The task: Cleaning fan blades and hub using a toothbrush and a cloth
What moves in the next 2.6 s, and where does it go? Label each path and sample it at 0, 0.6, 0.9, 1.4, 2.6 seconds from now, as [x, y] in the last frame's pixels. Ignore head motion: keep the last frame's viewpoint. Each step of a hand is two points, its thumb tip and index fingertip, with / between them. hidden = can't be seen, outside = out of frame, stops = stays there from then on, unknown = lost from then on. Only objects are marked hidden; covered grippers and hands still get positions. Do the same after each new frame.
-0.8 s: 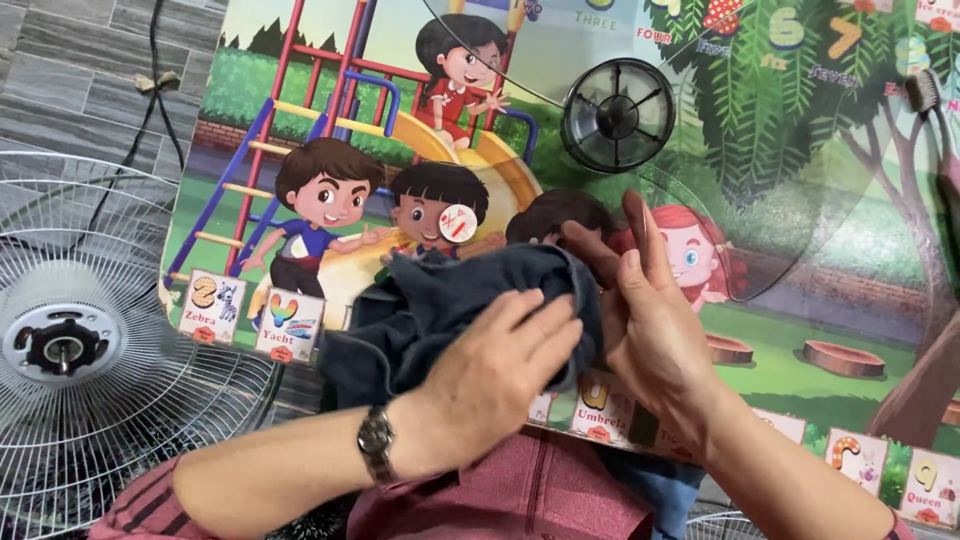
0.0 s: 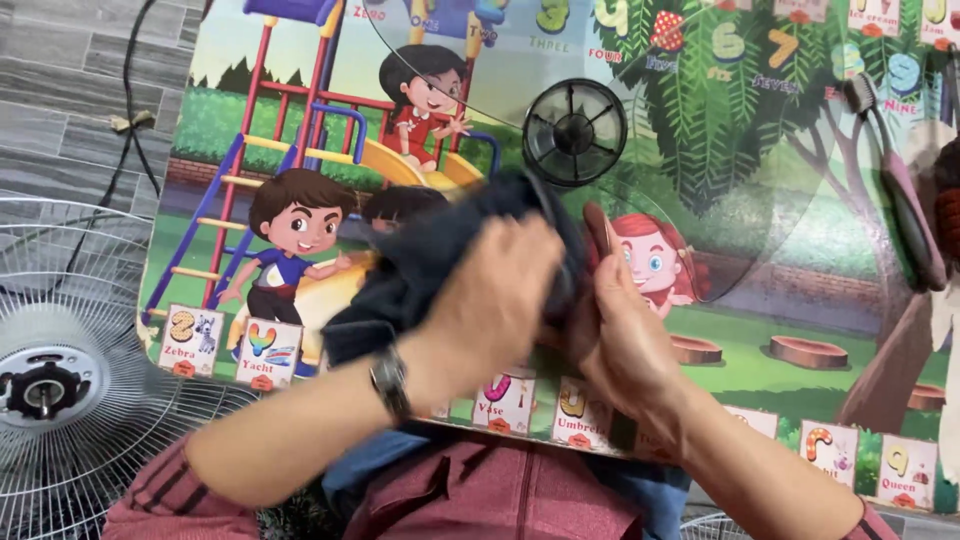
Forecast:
dark blue cloth: [447, 270] [341, 220] [365, 234] [326, 220] [326, 220]
clear fan blade with black hub: [574, 132] [599, 107] [851, 11] [900, 14] [341, 161]
left hand: [536, 272]/[554, 246] [389, 151]/[389, 102] [409, 146]/[376, 72] [503, 42]/[678, 77] [315, 212]/[365, 107]
right hand: [616, 252]/[595, 207] [621, 244]/[629, 184] [774, 227]/[833, 137] [883, 191]/[907, 126] [731, 115]/[783, 124]

